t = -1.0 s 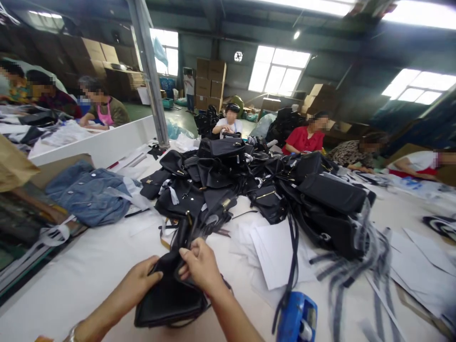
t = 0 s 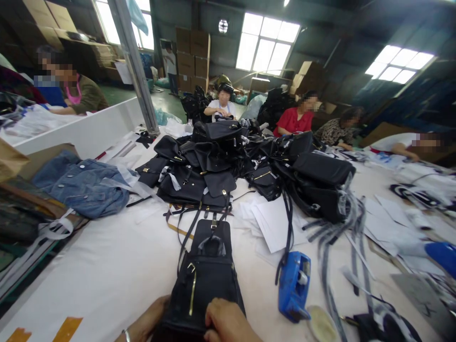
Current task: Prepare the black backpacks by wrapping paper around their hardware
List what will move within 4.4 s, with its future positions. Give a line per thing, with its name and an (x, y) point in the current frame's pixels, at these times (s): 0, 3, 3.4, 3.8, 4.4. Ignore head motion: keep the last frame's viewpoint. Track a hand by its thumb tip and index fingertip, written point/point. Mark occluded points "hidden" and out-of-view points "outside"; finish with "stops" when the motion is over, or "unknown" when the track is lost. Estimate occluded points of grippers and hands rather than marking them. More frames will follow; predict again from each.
black backpack with gold zipper: (207, 285) (191, 274) (176, 279) (137, 289) (193, 283)
left hand: (179, 300)/(179, 312) (186, 270)/(188, 266) (203, 224)/(207, 214) (135, 141)/(151, 155) (141, 272)/(148, 268)
right hand: outside/(207, 329) (213, 180)/(216, 182) (207, 190)/(208, 194) (216, 144)/(221, 138) (185, 259)/(173, 253)

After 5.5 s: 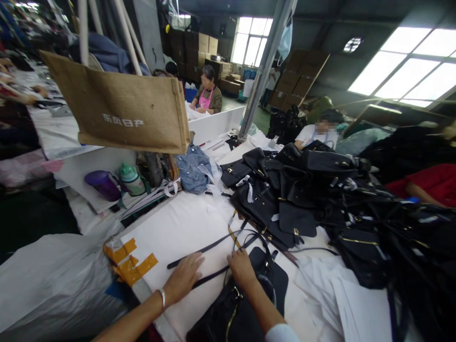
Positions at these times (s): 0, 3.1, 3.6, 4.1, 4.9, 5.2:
translucent paper strap sleeve: hidden hidden (201, 237) (185, 234) (170, 253) (175, 262)
right hand: (233, 261)/(229, 262) outside unknown

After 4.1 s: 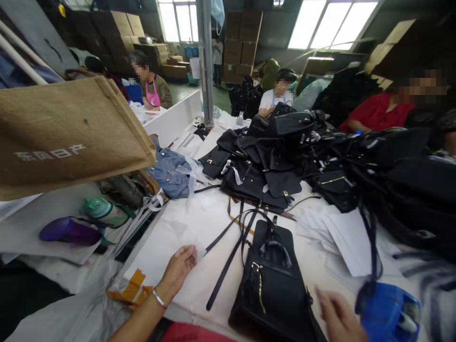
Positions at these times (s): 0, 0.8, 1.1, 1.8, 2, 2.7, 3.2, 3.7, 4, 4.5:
translucent paper strap sleeve: (191, 242) (183, 268) (192, 272) (174, 268) (171, 263) (176, 260) (182, 259) (189, 251) (194, 246) (199, 246)
left hand: (195, 249)/(192, 249) (192, 250)/(195, 263) (190, 267)/(192, 272) (182, 256)/(181, 261) (179, 254)/(178, 260) (180, 253)/(180, 258) (186, 247)/(188, 254) (195, 246)/(193, 245) (200, 238)/(198, 242) (206, 237)/(204, 243)
right hand: (293, 287)/(293, 301) (186, 280)/(186, 284) (198, 263)/(203, 271) (199, 253)/(197, 248) (203, 251)/(203, 250) (208, 248)/(205, 249) (209, 251)/(205, 245) (217, 243)/(216, 242) (222, 240)/(221, 239) (226, 242)/(224, 242)

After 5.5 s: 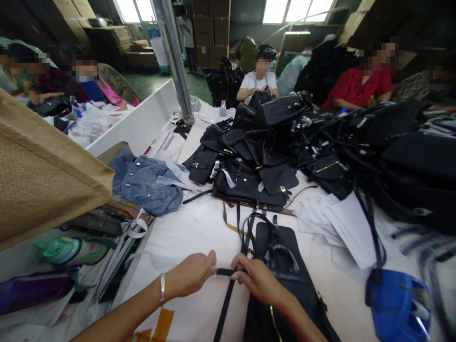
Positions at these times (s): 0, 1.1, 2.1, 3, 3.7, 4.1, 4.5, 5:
translucent paper strap sleeve: (212, 273) (237, 268) (230, 269) (226, 274) (223, 264) (204, 239) (197, 242) (205, 243)
translucent paper strap sleeve: hidden hidden hidden hidden hidden hidden (199, 205) (201, 219)
left hand: (213, 267)/(215, 270) (242, 257)/(238, 259) (206, 275)/(201, 278) (237, 272)/(229, 288) (235, 260)/(229, 273) (234, 234)/(234, 237) (225, 235)/(226, 223) (199, 226)/(201, 222)
right hand: (236, 273)/(234, 269) (262, 278)/(254, 266) (259, 274)/(263, 279) (249, 271)/(249, 272) (239, 261)/(237, 259) (240, 233)/(237, 232) (206, 203)/(204, 203) (207, 213)/(206, 215)

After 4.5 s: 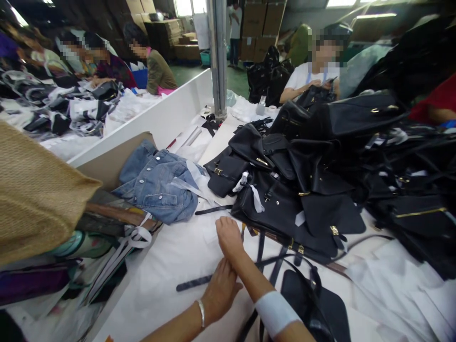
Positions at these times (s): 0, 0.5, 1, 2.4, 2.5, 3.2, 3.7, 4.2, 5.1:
translucent paper strap sleeve: (199, 282) (215, 277) stops
translucent paper strap sleeve: (212, 228) (211, 247) (206, 286) outside outside outside outside outside outside
left hand: (238, 281)/(242, 264) (207, 258)/(210, 252) (204, 282)/(209, 295) outside outside outside outside outside outside
right hand: (221, 227)/(219, 226) (220, 241)/(218, 244) (216, 302)/(212, 300) outside outside outside outside outside outside

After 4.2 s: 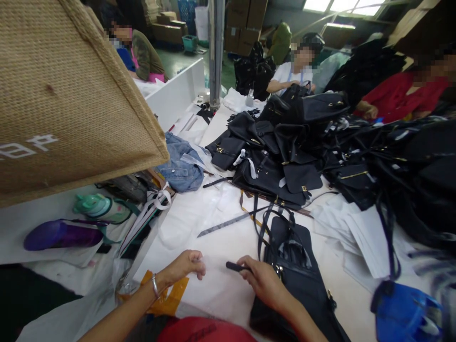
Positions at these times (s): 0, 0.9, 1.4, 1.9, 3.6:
translucent paper strap sleeve: (204, 269) (210, 269) (214, 267) (226, 254) (243, 233)
left hand: (206, 268)/(201, 268) (217, 263)/(214, 270) (220, 260)/(214, 274) (226, 251)/(224, 259) (277, 247)/(276, 251)
right hand: (244, 272)/(238, 266) (231, 271)/(226, 262) (239, 263)/(239, 258) (247, 251)/(248, 255) (273, 251)/(272, 233)

